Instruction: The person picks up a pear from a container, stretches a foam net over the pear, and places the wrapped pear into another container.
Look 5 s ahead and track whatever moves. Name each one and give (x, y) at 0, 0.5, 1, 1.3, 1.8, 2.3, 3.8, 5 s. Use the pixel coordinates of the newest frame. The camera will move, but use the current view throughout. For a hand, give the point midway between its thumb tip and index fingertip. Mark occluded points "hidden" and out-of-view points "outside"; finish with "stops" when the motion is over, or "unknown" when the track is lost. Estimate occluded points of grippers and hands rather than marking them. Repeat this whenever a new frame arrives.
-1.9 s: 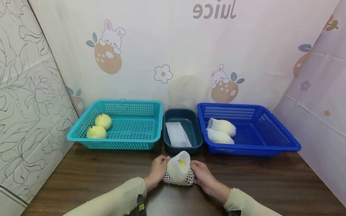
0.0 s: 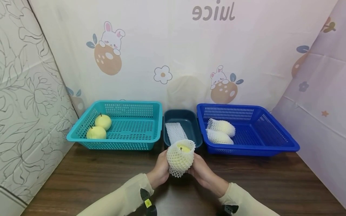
yellow pear: (181, 157) (180, 155) (182, 156) (184, 156) (193, 143) (221, 114) (241, 111) (232, 122)
white foam net: (180, 160) (179, 158) (182, 159) (183, 159) (193, 145) (220, 115) (238, 110) (231, 122)
left hand: (180, 147) (181, 148) (183, 149) (182, 151) (175, 140) (160, 139) (160, 143) (160, 142)
right hand: (188, 152) (189, 151) (185, 158) (186, 157) (198, 144) (226, 116) (247, 112) (239, 124)

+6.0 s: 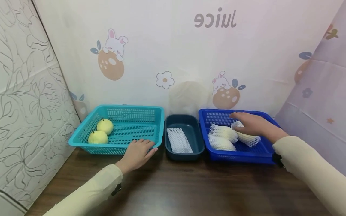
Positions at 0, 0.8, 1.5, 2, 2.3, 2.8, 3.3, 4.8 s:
left hand: (162, 147) (162, 148) (161, 148) (152, 141) (134, 132) (104, 131) (102, 143) (105, 136)
right hand: (236, 124) (217, 150) (217, 155) stops

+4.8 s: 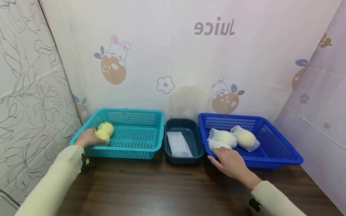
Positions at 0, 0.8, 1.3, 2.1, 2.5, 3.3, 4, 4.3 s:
yellow pear: (101, 137) (109, 127) (132, 131) (169, 159) (177, 168) (178, 174) stops
left hand: (105, 139) (115, 126) (140, 130) (179, 160) (187, 170) (187, 176) stops
right hand: (217, 158) (217, 158) (217, 158) (217, 157) (216, 157) (216, 157) (211, 146) (199, 133)

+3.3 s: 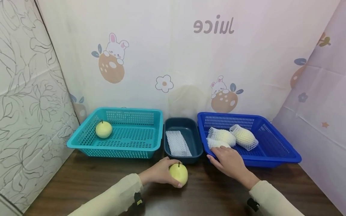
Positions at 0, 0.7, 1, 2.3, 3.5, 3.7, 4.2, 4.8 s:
white foam net: (178, 143) (178, 143) (178, 143) (178, 143) (179, 131) (182, 133) (191, 151) (190, 148)
left hand: (187, 176) (187, 178) (186, 178) (186, 177) (186, 177) (186, 177) (186, 175) (177, 152)
right hand: (216, 156) (211, 145) (199, 133) (178, 133) (183, 121) (186, 124) (196, 143) (203, 142)

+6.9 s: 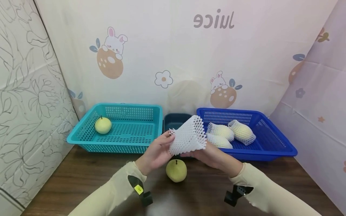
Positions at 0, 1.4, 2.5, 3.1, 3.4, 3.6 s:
white foam net: (188, 136) (178, 152) (177, 162) (177, 166) stops
left hand: (182, 132) (174, 142) (171, 156) (171, 159) stops
right hand: (189, 136) (188, 146) (188, 160) (191, 163) stops

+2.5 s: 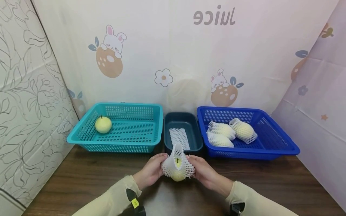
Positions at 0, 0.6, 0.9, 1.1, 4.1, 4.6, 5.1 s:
yellow pear: (178, 169) (178, 169) (178, 169) (178, 169) (177, 156) (179, 156) (181, 157)
white foam net: (178, 162) (177, 165) (177, 167) (178, 166) (176, 153) (177, 153) (179, 155)
left hand: (172, 156) (171, 158) (172, 159) (172, 159) (178, 149) unknown
right hand: (189, 159) (192, 162) (192, 162) (192, 162) (191, 150) (184, 149) (183, 155)

